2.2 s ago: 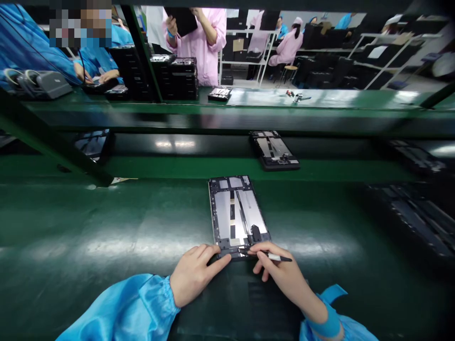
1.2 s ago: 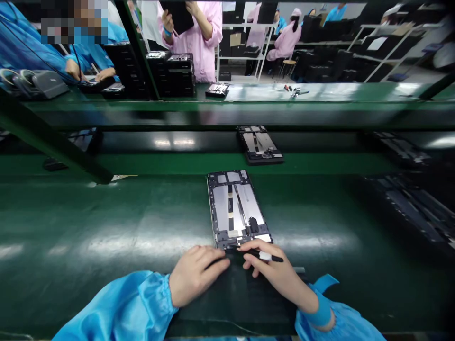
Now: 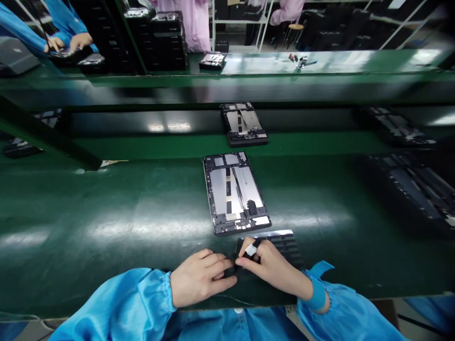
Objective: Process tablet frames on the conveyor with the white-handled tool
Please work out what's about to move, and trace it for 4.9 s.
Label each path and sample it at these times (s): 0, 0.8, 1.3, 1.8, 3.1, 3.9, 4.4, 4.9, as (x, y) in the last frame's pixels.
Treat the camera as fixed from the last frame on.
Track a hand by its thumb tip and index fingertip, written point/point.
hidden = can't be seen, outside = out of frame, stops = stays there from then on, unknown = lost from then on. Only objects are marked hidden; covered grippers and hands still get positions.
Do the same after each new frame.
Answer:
black tweezers with white-wrapped handle: (250, 250) (235, 198) (234, 199) (234, 199) (253, 203) (253, 206) (253, 205) (268, 207)
clear sheet of black tape strips: (263, 258) (253, 258) stops
left hand: (227, 279)/(239, 277) (211, 240)/(220, 234) (211, 240)/(220, 233) (211, 240)/(220, 233) (212, 239)/(223, 232) (212, 239)/(222, 233) (218, 238)/(230, 228) (227, 236)/(227, 224)
right hand: (235, 261)/(241, 264) (219, 209)/(227, 212) (219, 210)/(227, 214) (221, 210)/(227, 213) (238, 207)/(242, 213) (238, 210)/(243, 216) (237, 210)/(244, 215) (250, 202)/(249, 205)

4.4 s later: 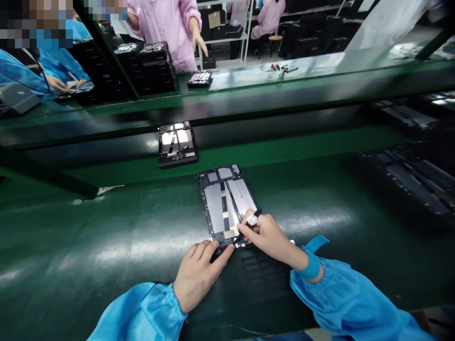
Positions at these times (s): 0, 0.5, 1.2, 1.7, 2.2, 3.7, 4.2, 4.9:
black tweezers with white-wrapped handle: (252, 220) (267, 221) (245, 212) (245, 206) (263, 197) (263, 271) (243, 250) (244, 252)
open tablet frame with silver interior: (229, 205) (230, 206) (218, 131) stops
open tablet frame with silver interior: (176, 144) (176, 144) (155, 134) (187, 173) (216, 208) (236, 208) stops
left hand: (220, 258)/(231, 246) (228, 256)/(227, 242) (179, 141)/(174, 136) unknown
right hand: (235, 226)/(244, 231) (247, 217)/(248, 220) (229, 214)/(230, 217) (232, 206)/(228, 206) (258, 192)/(249, 186) (253, 265)/(238, 259) (235, 246)/(228, 246) (233, 248)/(228, 247)

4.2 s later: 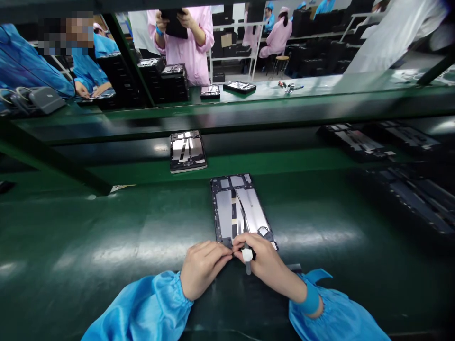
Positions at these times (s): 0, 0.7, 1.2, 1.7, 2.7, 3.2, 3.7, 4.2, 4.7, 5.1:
black tweezers with white-wrapped handle: (247, 255) (248, 256) (245, 257) (246, 257) (264, 258) (274, 256) (261, 265) (279, 255) (275, 256) (272, 259)
clear sheet of black tape strips: (260, 298) (260, 298) (260, 298) (260, 298) (260, 298) (260, 298) (260, 298) (260, 298) (270, 300) (270, 304)
left hand: (230, 255)/(232, 254) (230, 255)/(228, 256) (218, 266)/(228, 255) (216, 265)/(228, 256) (217, 263)/(230, 254) (216, 263)/(231, 254) (216, 263)/(228, 257) (228, 287)/(242, 280) (232, 305)/(242, 294) (229, 310)/(242, 298)
right hand: (239, 250)/(233, 249) (238, 252)/(233, 250) (243, 253)/(231, 249) (242, 253)/(231, 248) (247, 253)/(243, 254) (256, 251)/(251, 253) (246, 261)/(238, 260) (256, 257)/(254, 256) (256, 262)/(260, 268) (254, 264)/(256, 270)

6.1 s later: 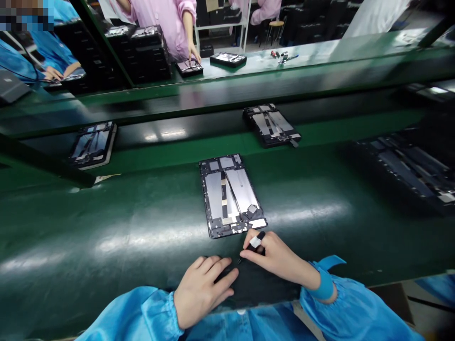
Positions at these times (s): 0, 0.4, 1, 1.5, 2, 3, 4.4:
black tweezers with white-wrapped handle: (255, 242) (251, 243) (239, 203) (233, 203) (232, 204) (233, 204) (250, 209)
clear sheet of black tape strips: (257, 279) (257, 279) (248, 277) stops
left hand: (234, 288)/(238, 272) (233, 287)/(238, 272) (213, 246)/(218, 241) (212, 245)/(216, 240) (213, 244)/(216, 239) (209, 245)/(220, 238) (210, 246)/(223, 235)
right hand: (240, 252)/(244, 254) (237, 252)/(241, 255) (221, 213)/(232, 214) (215, 217)/(226, 217) (216, 217)/(226, 218) (219, 216)/(225, 218) (235, 215)/(240, 220)

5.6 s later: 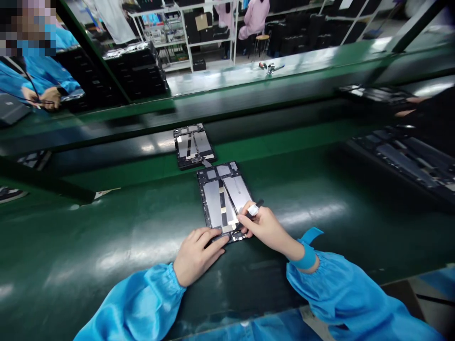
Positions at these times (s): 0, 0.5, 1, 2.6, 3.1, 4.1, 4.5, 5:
black tweezers with white-wrapped handle: (252, 210) (266, 208) (290, 217) (267, 194) (273, 212) (244, 239) stops
open tablet frame with silver interior: (228, 201) (229, 200) (240, 173) (174, 141) stops
open tablet frame with silver interior: (193, 146) (193, 146) (193, 146) hidden (236, 206) (236, 201) stops
left hand: (220, 248)/(226, 238) (231, 243)/(234, 230) (239, 205)/(245, 199) unknown
right hand: (235, 218)/(242, 220) (247, 207)/(247, 210) (267, 208)/(261, 207) (260, 189)/(252, 184) (264, 211)/(260, 199) (232, 236)/(225, 232) stops

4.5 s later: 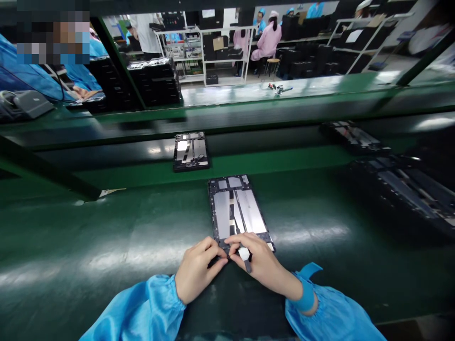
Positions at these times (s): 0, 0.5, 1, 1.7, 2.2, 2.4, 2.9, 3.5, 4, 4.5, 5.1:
black tweezers with white-wrapped handle: (244, 254) (242, 256) (242, 254) (259, 259) (271, 255) (262, 263) (271, 266) (257, 271) (252, 271) (258, 268) (240, 223)
clear sheet of black tape strips: (255, 307) (255, 307) (255, 307) (255, 307) (255, 307) (255, 307) (255, 307) (259, 315) (259, 315) (258, 312) (252, 306)
left hand: (224, 255)/(225, 258) (212, 267)/(226, 256) (213, 265)/(228, 255) (215, 266)/(227, 255) (213, 266)/(226, 256) (214, 265)/(225, 257) (218, 285)/(230, 278) (227, 310)/(239, 302) (230, 316)/(240, 306) (229, 317)/(240, 307) (216, 268)/(224, 261)
right hand: (234, 253)/(225, 245) (234, 252)/(223, 245) (234, 250)/(224, 241) (244, 257)/(241, 257) (254, 253)/(247, 252) (248, 261)/(239, 258) (249, 268)/(246, 269) (241, 282)/(241, 283) (238, 282)/(243, 283) (240, 276)/(248, 282) (222, 237)/(233, 236)

